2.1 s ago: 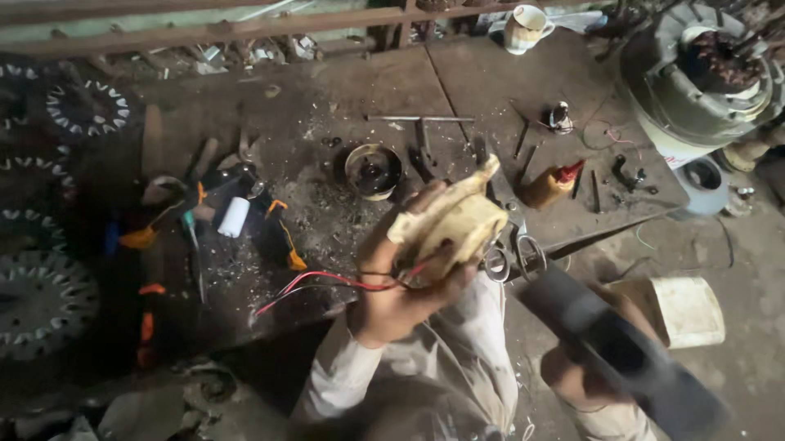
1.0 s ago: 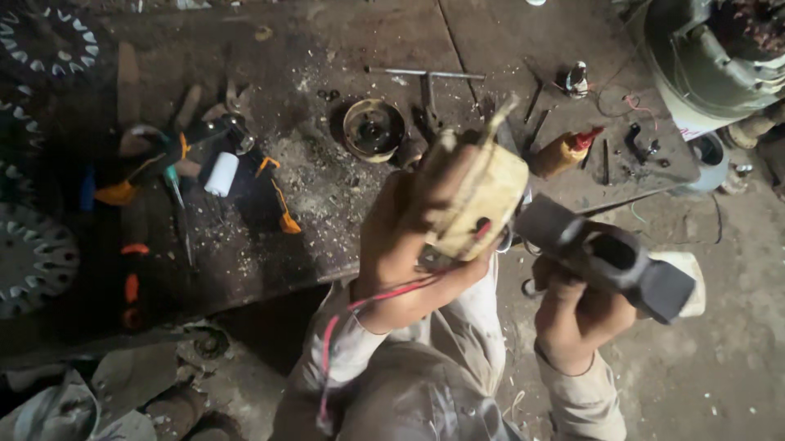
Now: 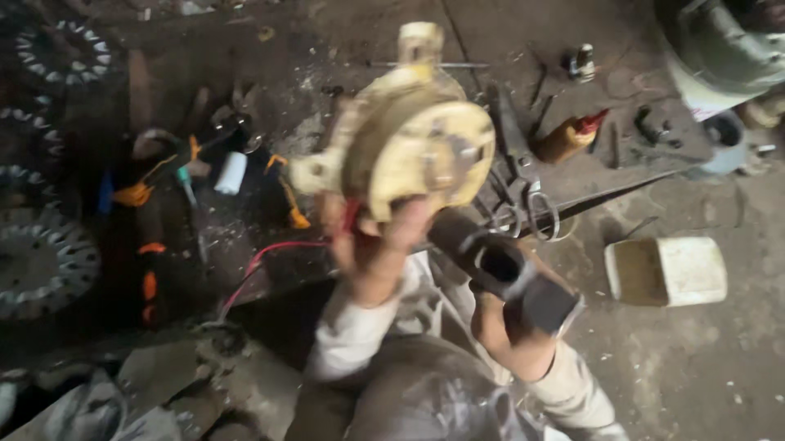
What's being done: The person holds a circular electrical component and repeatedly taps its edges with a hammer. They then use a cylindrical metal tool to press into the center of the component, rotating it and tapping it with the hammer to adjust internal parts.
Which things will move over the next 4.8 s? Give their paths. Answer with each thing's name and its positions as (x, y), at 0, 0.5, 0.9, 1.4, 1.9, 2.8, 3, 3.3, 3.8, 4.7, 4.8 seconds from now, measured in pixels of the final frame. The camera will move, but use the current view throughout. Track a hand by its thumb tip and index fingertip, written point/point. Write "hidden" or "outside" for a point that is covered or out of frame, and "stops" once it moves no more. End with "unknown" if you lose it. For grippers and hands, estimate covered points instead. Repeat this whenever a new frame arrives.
cream motor housing with copper windings and wires: (411, 149) (431, 205) (419, 182) (388, 171) (373, 222) (360, 192) (358, 193) (336, 177) (337, 184) (354, 191) (359, 191)
metal hammer: (500, 272) (604, 139) (636, 144) (531, 311) (503, 187) (480, 80) (492, 83) (488, 87) (483, 115) stops
left hand: (406, 214)/(368, 156) (435, 276)/(376, 157) (424, 246)/(359, 140) (380, 226)/(330, 149) (386, 266)/(389, 219) (361, 222)/(401, 199) (355, 220)/(393, 200) (318, 218)/(301, 152) (322, 217)/(297, 165) (334, 208)/(320, 177) (337, 200)/(327, 168)
right hand: (497, 277)/(528, 245) (618, 184)/(588, 186) (639, 176)/(620, 180) (510, 279)/(533, 236) (501, 148)/(501, 162) (468, 80)/(479, 64) (459, 73)/(472, 59) (435, 69)/(446, 44) (392, 161)/(392, 153) (428, 164)/(436, 154) (430, 161)/(446, 152)

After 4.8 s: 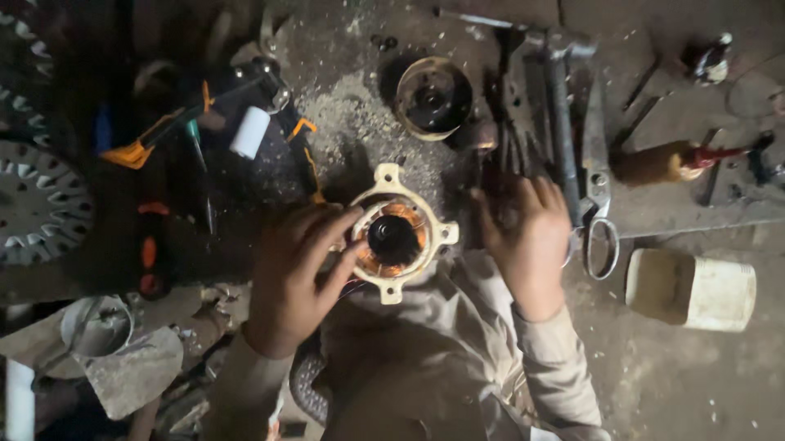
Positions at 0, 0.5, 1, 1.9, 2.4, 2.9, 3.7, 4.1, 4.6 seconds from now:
cream motor housing with copper windings and wires: (390, 234) (380, 251) stops
cylindrical metal rotor with shaft: (482, 137) (482, 137) (482, 137) (482, 137) (482, 137) (482, 137) (482, 137) (466, 147) (497, 151)
left hand: (361, 245)/(355, 209) (429, 51)/(437, 30) (413, 191)/(418, 165) (398, 227)/(417, 210) (397, 212)/(416, 202) (394, 213)/(405, 197) (399, 70)/(421, 33) (411, 77)/(424, 58) (408, 81)/(412, 63)
right hand: (484, 197)/(508, 192) (499, 175)/(515, 179) (520, 203)/(536, 199) (716, 193)/(730, 198) outside (716, 220)/(723, 215) (654, 266)/(648, 264) (459, 175)/(516, 136) (489, 193)/(536, 148)

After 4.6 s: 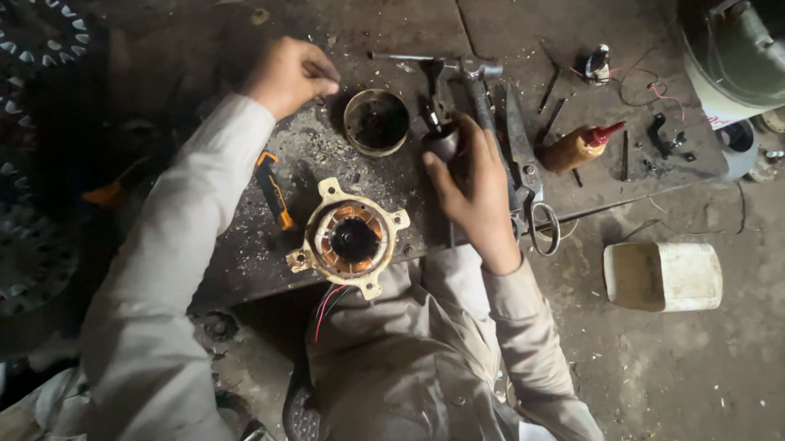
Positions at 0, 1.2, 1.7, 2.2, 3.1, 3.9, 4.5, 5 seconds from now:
cylindrical metal rotor with shaft: (442, 142) (454, 225) (456, 231) (450, 233) (453, 214) (474, 196) (480, 212) (482, 226)
small dark washer: hidden (442, 191) (436, 211) (431, 217) hidden hidden hidden hidden
small dark washer: (340, 84) (340, 84) (340, 84) (340, 84) hidden (334, 95) (475, 186) (482, 212)
left hand: (352, 84)/(353, 69) (425, 207)/(424, 193) (427, 222)/(429, 201) (426, 241)/(440, 212) (405, 160)/(418, 130) (349, 93)/(350, 79) (461, 194)/(478, 174) (465, 215)/(473, 201)
right hand: (431, 159)/(459, 116) (437, 254)/(475, 194) (440, 264)/(473, 198) (433, 268)/(464, 198) (442, 251)/(487, 199) (465, 227)/(510, 181) (465, 247)/(518, 200) (468, 265)/(517, 214)

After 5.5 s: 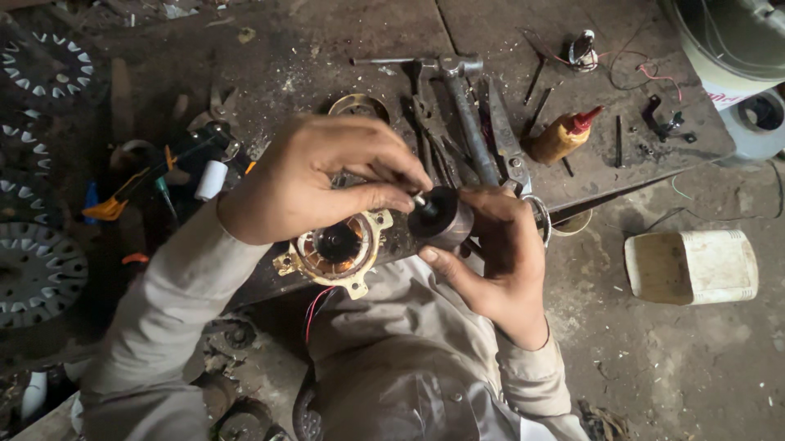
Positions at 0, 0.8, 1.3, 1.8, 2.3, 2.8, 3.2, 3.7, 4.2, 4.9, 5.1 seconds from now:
cylindrical metal rotor with shaft: (439, 218) (459, 199) (442, 185) (429, 185) (438, 190) hidden hidden hidden hidden hidden hidden
round cream metal end cap: (358, 110) (358, 110) (385, 121) (408, 156) (413, 175) (429, 204) (446, 244) (462, 240) (493, 287) (496, 271) (488, 264)
left hand: (401, 204)/(413, 181) (355, 96)/(335, 55) (371, 125)/(356, 100) (386, 196)/(384, 136) (397, 216)/(404, 147) (400, 257)/(419, 187) (368, 325)/(350, 228) (425, 350)/(410, 196) (467, 334)/(469, 267) (507, 272)/(521, 225) (482, 276)/(481, 250)
right hand: (427, 257)/(468, 198) (444, 233)/(489, 184) (427, 212)/(468, 173) (417, 200)/(449, 161) (416, 206)/(445, 182) (458, 220)/(432, 171) (462, 236)/(443, 173) (476, 248)/(459, 183) (522, 288)/(515, 225) (529, 279)/(525, 219) (528, 280)/(525, 219)

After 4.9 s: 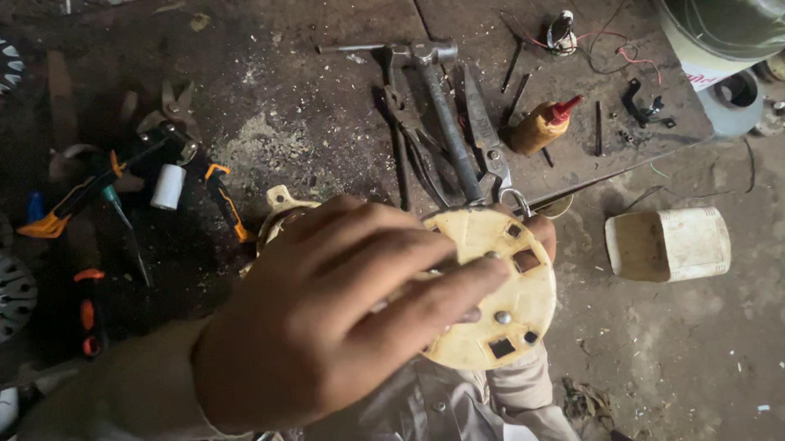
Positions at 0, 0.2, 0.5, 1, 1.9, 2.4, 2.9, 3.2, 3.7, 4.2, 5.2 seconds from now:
cream motor housing with copper windings and wires: (280, 223) (280, 223) (280, 223) (280, 223) (280, 223) (280, 223) (280, 223) (280, 223) (280, 223) (335, 228) (337, 236)
cylindrical metal rotor with shaft: hidden hidden hidden hidden (460, 231) (443, 226) (395, 244) (384, 264) (403, 237) (421, 228) (377, 247)
round cream metal end cap: (476, 288) (467, 281) (462, 278) (463, 262) (282, 115) (291, 126) stops
left hand: (483, 311)/(498, 260) (456, 315)/(454, 286) (430, 261)/(401, 244) (336, 249)/(274, 128) (226, 55)/(308, 71) (301, 82)/(292, 133) (356, 267)/(355, 225) (346, 263)/(333, 251) (260, 269)/(239, 255) (312, 272)/(290, 255) (318, 271)/(302, 251)
right hand: (511, 287)/(507, 220) (510, 287)/(507, 220) (508, 288)/(504, 220) (506, 295)/(508, 224) (476, 273)/(486, 206) (457, 265)/(467, 201) (409, 284)/(416, 217) (395, 303)/(396, 238) (418, 265)/(411, 208) (427, 262)/(410, 216) (408, 269)/(417, 238)

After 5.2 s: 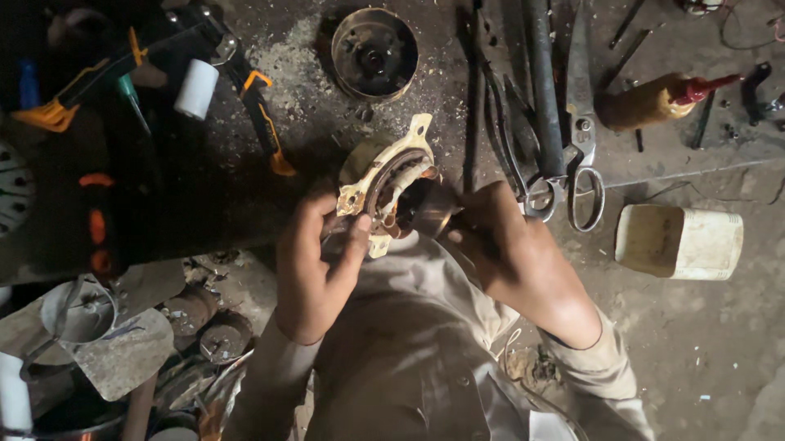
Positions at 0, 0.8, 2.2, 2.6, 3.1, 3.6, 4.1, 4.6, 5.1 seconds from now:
cream motor housing with copper windings and wires: (385, 186) (374, 184) (376, 189) (381, 182) (386, 171) (384, 162) (369, 157) (368, 161) (370, 169)
metal hammer: (542, 80) (542, 80) (542, 80) (542, 80) (542, 80) (542, 80) (527, 53) (536, 49) (447, 208)
cylindrical metal rotor with shaft: (429, 208) (409, 205) (406, 201) (407, 194) (407, 188) (405, 186) (387, 175) (388, 179) (391, 189)
left hand: (365, 222)/(351, 199) (361, 224)/(344, 200) (359, 231)/(345, 210) (362, 226)/(349, 210) (359, 199)/(353, 196) (357, 196)/(356, 178) (376, 191)/(323, 149) (377, 194)/(330, 153) (382, 204)/(326, 164)
right hand: (457, 237)/(475, 207) (437, 234)/(437, 176) (440, 232)/(454, 232) (444, 225)/(453, 215) (433, 208)/(445, 206) (436, 221)/(446, 212) (511, 81)/(543, 72) (515, 54)/(527, 69) (451, 249)/(474, 209)

